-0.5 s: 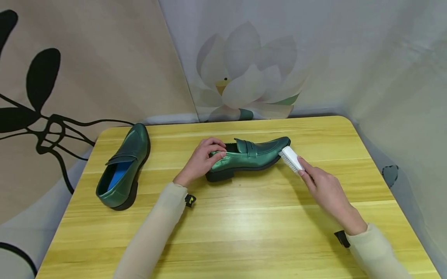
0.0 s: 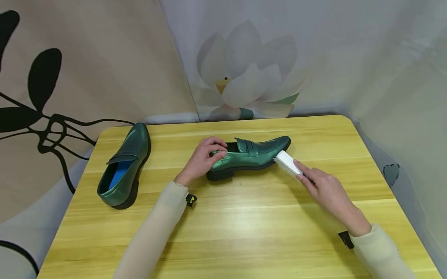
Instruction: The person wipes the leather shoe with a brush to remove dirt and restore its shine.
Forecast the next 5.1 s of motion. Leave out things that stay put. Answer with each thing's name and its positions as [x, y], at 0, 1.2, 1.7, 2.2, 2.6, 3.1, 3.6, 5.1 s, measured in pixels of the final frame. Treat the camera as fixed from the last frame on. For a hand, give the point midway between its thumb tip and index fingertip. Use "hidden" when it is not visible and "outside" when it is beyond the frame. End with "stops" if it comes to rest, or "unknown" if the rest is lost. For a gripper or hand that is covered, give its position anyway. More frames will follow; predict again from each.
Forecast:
white brush with blue handle: [290, 165] [297, 152] [289, 155] [264, 165] [258, 157] [254, 144] [261, 164] [259, 143]
left hand: [223, 154] [227, 162] [229, 154] stops
right hand: [293, 170] [299, 157] [290, 160] [267, 171] [259, 162] [254, 146] [263, 169] [261, 146]

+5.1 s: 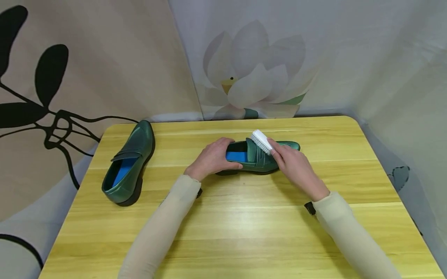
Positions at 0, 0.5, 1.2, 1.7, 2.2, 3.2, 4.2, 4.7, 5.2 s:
white brush with blue handle: [264, 143] [271, 156] [267, 146] [271, 154] [274, 162] [293, 149] [286, 149] [288, 144] [286, 145]
left hand: [234, 154] [235, 154] [234, 154] [235, 154] [235, 153] [233, 154] [225, 153] stops
right hand: [266, 146] [273, 160] [268, 150] [272, 157] [274, 167] [292, 154] [286, 154] [288, 149] [287, 150]

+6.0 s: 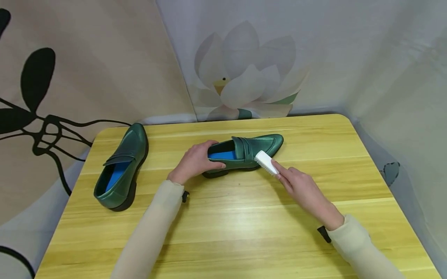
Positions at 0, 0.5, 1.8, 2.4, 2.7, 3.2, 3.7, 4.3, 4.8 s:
green leather loafer: [242, 154] [242, 154] hidden [244, 154] [246, 153] [250, 148] [250, 150] [252, 146] [252, 146]
white brush with blue handle: [269, 164] [286, 149] [283, 148] [289, 143] [291, 139] [291, 134] [263, 139] [280, 135] [267, 138]
right hand: [271, 169] [286, 155] [285, 153] [290, 147] [292, 141] [290, 137] [264, 143] [281, 138] [268, 141]

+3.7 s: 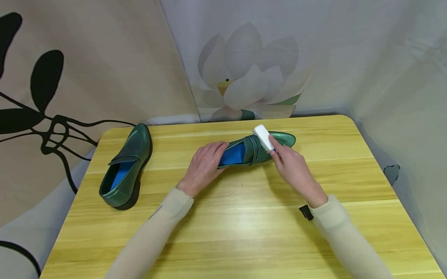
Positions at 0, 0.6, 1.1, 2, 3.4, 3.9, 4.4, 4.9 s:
white brush with blue handle: [265, 139] [283, 135] [269, 138] [287, 135] [284, 135] [279, 137] [285, 137] [287, 138]
right hand: [267, 144] [283, 139] [270, 141] [287, 140] [284, 139] [281, 141] [286, 142] [288, 144]

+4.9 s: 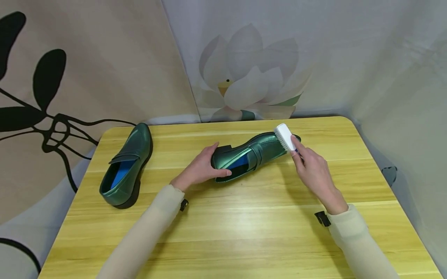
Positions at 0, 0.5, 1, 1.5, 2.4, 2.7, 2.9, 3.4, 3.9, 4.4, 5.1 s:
green leather loafer: [253, 154] [252, 154] [251, 142] [250, 146] [253, 150] stops
white brush with blue handle: [286, 139] [289, 139] [295, 135] [299, 136] [270, 140] [282, 138] [301, 140] [285, 137] [299, 140] [283, 138] [255, 153]
left hand: [221, 156] [222, 156] [223, 145] [223, 152] [223, 156] [223, 158] [224, 158] [227, 159] stops
right hand: [288, 144] [291, 144] [297, 141] [299, 140] [272, 144] [284, 142] [301, 141] [285, 141] [300, 143] [284, 142] [257, 157]

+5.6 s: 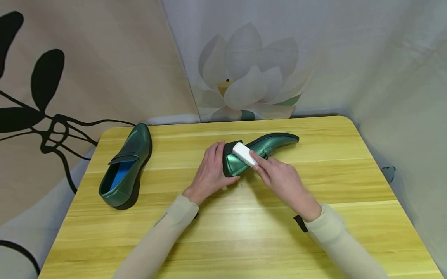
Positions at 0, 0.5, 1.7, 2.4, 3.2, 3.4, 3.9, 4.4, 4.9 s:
white brush with blue handle: [246, 155] [246, 146] [247, 154] [258, 150] [256, 154] [246, 165] [248, 161] [268, 147] [278, 142]
right hand: [248, 160] [246, 151] [250, 161] [258, 157] [257, 159] [250, 168] [252, 164] [269, 151] [279, 147]

